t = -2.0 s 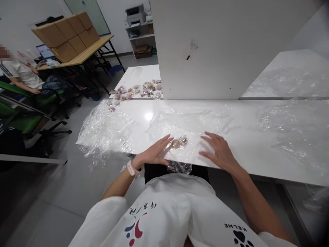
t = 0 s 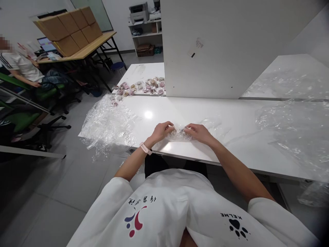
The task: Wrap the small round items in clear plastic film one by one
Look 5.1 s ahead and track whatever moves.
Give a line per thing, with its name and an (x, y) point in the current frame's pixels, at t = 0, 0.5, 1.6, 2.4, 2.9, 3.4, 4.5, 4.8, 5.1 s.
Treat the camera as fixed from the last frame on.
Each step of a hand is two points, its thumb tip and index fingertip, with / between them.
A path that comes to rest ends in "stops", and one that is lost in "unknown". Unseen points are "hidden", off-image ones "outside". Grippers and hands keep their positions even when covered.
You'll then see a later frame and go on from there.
clear plastic film sheet: (184, 130) (185, 131) (190, 146) (268, 76) hidden hidden hidden hidden hidden
pair of small round items, tan and brown: (179, 133) (178, 132) (189, 148) (268, 77) hidden hidden hidden hidden hidden
clear plastic film sheet: hidden hidden hidden hidden hidden (254, 121) (186, 125) (203, 115) (200, 121)
pair of small round items, pink and brown: hidden hidden hidden hidden hidden (156, 90) (176, 139) (176, 139) (180, 122)
left hand: (174, 128)/(174, 128) (173, 137)/(163, 128) (194, 139)/(192, 139) (169, 136)/(168, 134) (166, 118)/(168, 116) (166, 96)/(161, 93) (171, 142)/(178, 140) (169, 141)/(176, 138) (174, 127)/(180, 125)
right hand: (184, 130)/(185, 130) (184, 138)/(185, 134) (193, 154)/(183, 137) (280, 67)/(267, 68) unknown

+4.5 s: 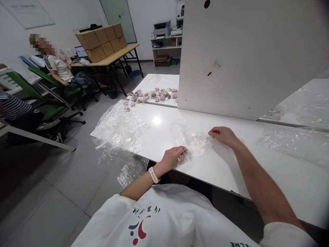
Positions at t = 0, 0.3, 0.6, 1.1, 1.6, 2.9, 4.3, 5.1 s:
clear plastic film sheet: (194, 141) (214, 134) (210, 141) (210, 141) (206, 150) (201, 147) (207, 143) (205, 146)
pair of small round items, pink and brown: (182, 154) (182, 153) (188, 137) (187, 146) (187, 146) (186, 156) (192, 147) (196, 150)
left hand: (176, 156)/(184, 155) (174, 155)/(182, 153) (182, 141)/(188, 140) (179, 164)/(184, 149) (178, 166)/(177, 168) (177, 163)/(177, 165) (185, 140)/(184, 138) (193, 146)/(193, 145)
right hand: (209, 132)/(210, 133) (260, 105)/(259, 100) (191, 162)/(190, 149) (193, 165)/(194, 163) (209, 170)/(207, 172) (189, 181)/(184, 165) (207, 149)/(205, 145) (203, 149)/(205, 148)

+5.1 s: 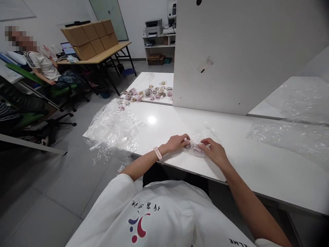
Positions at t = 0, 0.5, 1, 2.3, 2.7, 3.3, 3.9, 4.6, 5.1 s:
clear plastic film sheet: (200, 141) (194, 143) (194, 141) hidden hidden hidden hidden hidden hidden
clear plastic film sheet: (290, 139) (290, 139) (290, 139) hidden (266, 123) (249, 130) (208, 137) (223, 126) (203, 121)
pair of small round items, pink and purple: hidden hidden hidden hidden (159, 97) (154, 103) (167, 133) (186, 139) (179, 137)
left hand: (190, 142)/(189, 141) (185, 144)/(187, 141) (193, 133)/(192, 137) (161, 100)/(157, 93) (160, 100)/(160, 98) (153, 99)/(156, 104) (168, 128)/(169, 128) (187, 157)/(189, 147) (178, 136)/(176, 134)
right hand: (199, 144)/(201, 143) (199, 145)/(202, 150) (196, 145)/(198, 141) (251, 113)/(265, 108) (236, 158)/(244, 145) (193, 148)/(188, 148) (204, 186)/(206, 166) (223, 155)/(218, 154) (180, 135)/(177, 127)

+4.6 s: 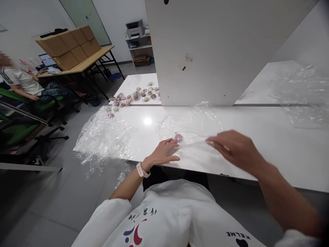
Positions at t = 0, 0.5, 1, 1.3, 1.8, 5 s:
clear plastic film sheet: (191, 130) (187, 124) (185, 127) (198, 135) (194, 138) hidden
pair of small round items, pink and purple: (178, 138) (170, 138) (171, 139) (189, 142) (190, 144) hidden
left hand: (180, 157)/(181, 146) (170, 136)/(167, 135) (167, 139)/(169, 140) (184, 135)/(178, 139) (185, 145)/(187, 141) (137, 108)/(137, 106)
right hand: (212, 151)/(207, 150) (171, 135)/(167, 128) (178, 140)/(174, 137) (189, 145)/(193, 135) (197, 141)/(195, 144) (207, 153)/(202, 150)

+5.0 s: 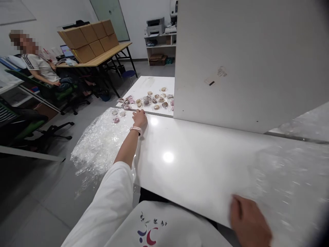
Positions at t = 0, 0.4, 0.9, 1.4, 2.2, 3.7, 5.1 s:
clear plastic film sheet: (288, 189) (221, 179) (212, 180) (203, 173) (197, 167) (203, 174) (198, 158)
pair of small round items, pink and tan: (140, 111) (150, 125) (180, 168) (186, 189) (161, 181) (196, 179) (196, 162)
left hand: (144, 116)/(145, 114) (151, 130)/(153, 126) (179, 170)/(182, 155) (191, 198)/(192, 183) (160, 183)/(165, 168) (196, 183)/(210, 185) (193, 171)/(199, 159)
right hand: (225, 198)/(218, 191) (180, 215)/(175, 210) (239, 179)/(235, 167) (282, 177)/(279, 165) (238, 175)/(235, 166) (195, 149)/(192, 140) (204, 160)/(204, 148)

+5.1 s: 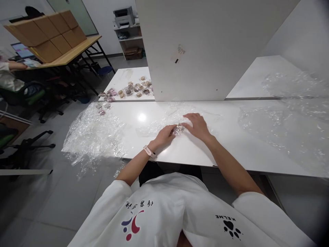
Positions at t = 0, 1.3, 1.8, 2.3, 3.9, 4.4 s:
clear plastic film sheet: (177, 123) (186, 136) (189, 133) (189, 138) (200, 141) (251, 93)
pair of small round items, pink and tan: (177, 129) (173, 129) (176, 128) (176, 134) (197, 136) (251, 95)
left hand: (175, 136)/(179, 126) (164, 127)/(169, 124) (176, 122)/(171, 120) (176, 132)/(171, 125) (201, 142)/(197, 136) (182, 125)/(184, 121)
right hand: (183, 125)/(182, 118) (184, 140)/(181, 131) (184, 135)/(181, 130) (187, 140)/(183, 142) (207, 140)/(198, 127) (249, 93)/(258, 88)

